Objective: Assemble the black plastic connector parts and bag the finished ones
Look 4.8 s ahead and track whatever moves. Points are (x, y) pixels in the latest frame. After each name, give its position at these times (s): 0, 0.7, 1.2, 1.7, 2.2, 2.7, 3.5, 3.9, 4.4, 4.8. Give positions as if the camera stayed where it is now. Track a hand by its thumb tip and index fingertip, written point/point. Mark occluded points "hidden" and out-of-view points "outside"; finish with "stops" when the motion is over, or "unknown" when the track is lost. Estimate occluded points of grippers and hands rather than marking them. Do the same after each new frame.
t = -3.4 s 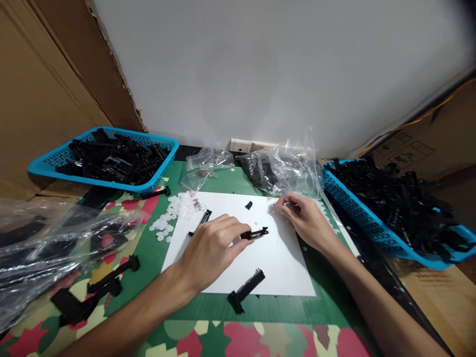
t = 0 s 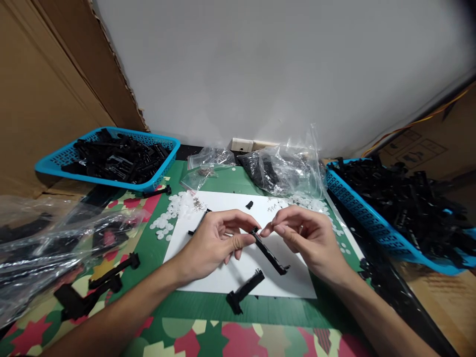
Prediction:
black plastic connector: (269, 254) (270, 268) (274, 270) (273, 270) (272, 271) (275, 259) (253, 238) stops
left hand: (261, 237)/(261, 230) (264, 243)/(261, 235) (266, 245)/(261, 238) (266, 246)/(261, 237) (266, 247)/(260, 238) (267, 243)/(263, 235) (249, 241)/(258, 240) (247, 242)/(255, 243) (248, 242)/(253, 243) (248, 240)/(249, 244)
right hand: (275, 226)/(274, 226) (269, 244)/(270, 242) (267, 245)/(267, 241) (268, 246)/(264, 241) (272, 247)/(264, 244) (280, 237)/(268, 222) (271, 216)/(267, 234) (265, 219)/(265, 236) (264, 221)/(263, 237) (264, 225)/(261, 238)

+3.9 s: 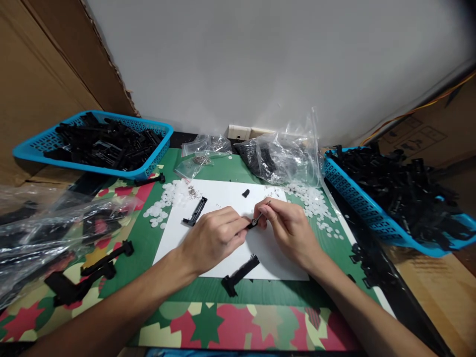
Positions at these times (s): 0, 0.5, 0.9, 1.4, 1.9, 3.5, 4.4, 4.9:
black plastic connector: (249, 225) (249, 225) (248, 222) (258, 208) (428, 185) hidden hidden hidden
black plastic connector: (197, 212) (197, 212) (197, 212) (197, 212) (197, 212) (197, 212) (195, 168) (181, 175)
left hand: (243, 229)/(251, 230) (244, 229)/(249, 230) (244, 227)/(245, 231) (239, 213)/(247, 205) (244, 212)/(252, 209) (190, 194)/(182, 203) (200, 173)/(199, 176) (172, 166)/(175, 174)
right hand: (260, 206)/(260, 223) (259, 208)/(258, 224) (259, 211)/(256, 225) (288, 190)/(277, 198) (413, 168)/(405, 165) unknown

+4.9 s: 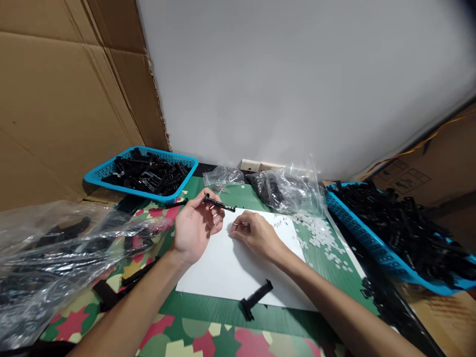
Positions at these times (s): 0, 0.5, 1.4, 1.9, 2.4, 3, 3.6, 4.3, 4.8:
black plastic connector: (219, 204) (245, 229) (267, 253) (269, 256) (268, 255) (269, 246) (249, 210) (254, 225) (254, 234)
left hand: (208, 195)/(209, 202) (236, 212)/(240, 223) (254, 231)/(260, 244) (258, 235)/(265, 248) (257, 235)/(269, 245) (257, 229)/(262, 239) (246, 215)/(242, 218) (243, 219)/(246, 230) (246, 222)/(252, 235)
right hand: (235, 232)/(236, 233) (266, 230)/(263, 235) (267, 239)/(265, 242) (268, 242)/(262, 240) (270, 240)/(259, 237) (273, 235)/(269, 239) (272, 232)/(273, 238) (281, 223)/(280, 225) (280, 222)/(278, 228)

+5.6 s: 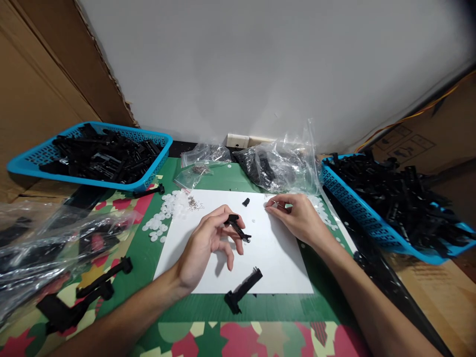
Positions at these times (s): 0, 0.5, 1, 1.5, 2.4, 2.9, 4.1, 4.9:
black plastic connector: (237, 228) (237, 228) (243, 230) (245, 235) (245, 232) (249, 240) (253, 250) (256, 252)
left hand: (231, 210)/(238, 228) (231, 211)/(237, 227) (237, 208)/(239, 222) (236, 209)/(242, 219) (233, 209)/(240, 218) (237, 214)/(244, 226) (240, 221)/(250, 230) (244, 223)/(256, 235)
right hand: (268, 205)/(269, 209) (271, 202)/(273, 207) (263, 211)/(261, 215) (256, 225)/(259, 227) (268, 212)/(261, 212) (257, 227)/(261, 221) (254, 230)/(253, 232) (260, 229)/(253, 234)

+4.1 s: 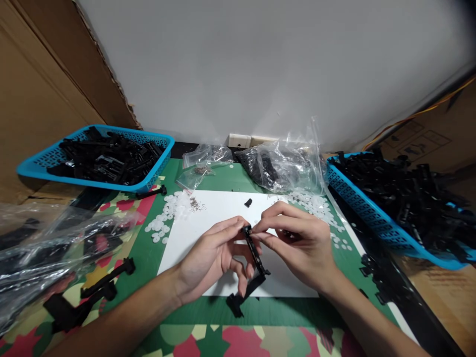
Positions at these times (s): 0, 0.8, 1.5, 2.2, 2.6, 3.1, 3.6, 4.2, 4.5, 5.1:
black plastic connector: (255, 253) (258, 255) (258, 254) (251, 228) (248, 223) (246, 228) stops
left hand: (242, 222)/(252, 232) (245, 224)/(258, 237) (246, 224)/(254, 238) (238, 210)/(248, 223) (252, 233)/(252, 217) (240, 231)/(251, 227) (240, 232)/(249, 230) (240, 232)/(251, 227) (241, 232)/(250, 231) (237, 228)/(251, 227)
right hand: (256, 232)/(254, 235) (262, 231)/(254, 236) (260, 238)/(253, 243) (257, 239)/(254, 223) (263, 228)/(260, 228) (261, 226)/(255, 232) (249, 203)/(251, 224) (248, 209)/(249, 228) (250, 210)/(252, 230) (252, 215)/(250, 230)

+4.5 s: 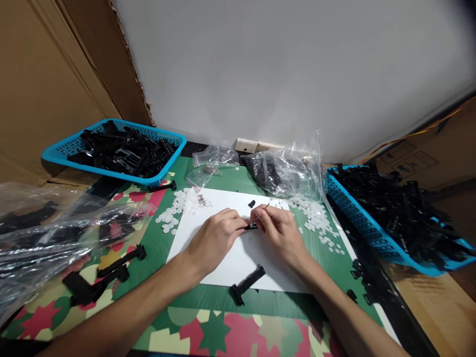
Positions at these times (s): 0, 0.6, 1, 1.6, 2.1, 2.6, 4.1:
black plastic connector: (251, 226) (248, 226) (258, 218) (382, 224) outside hidden hidden
left hand: (244, 229)/(253, 229) (242, 226)/(254, 225) (243, 220)/(250, 215) (244, 225)/(252, 214) (249, 234)/(252, 235) (249, 234)/(253, 237) (253, 220)/(247, 214)
right hand: (256, 209)/(256, 227) (258, 213)/(254, 228) (299, 201)/(286, 206) (438, 190)/(441, 185) outside outside (259, 228)/(255, 227)

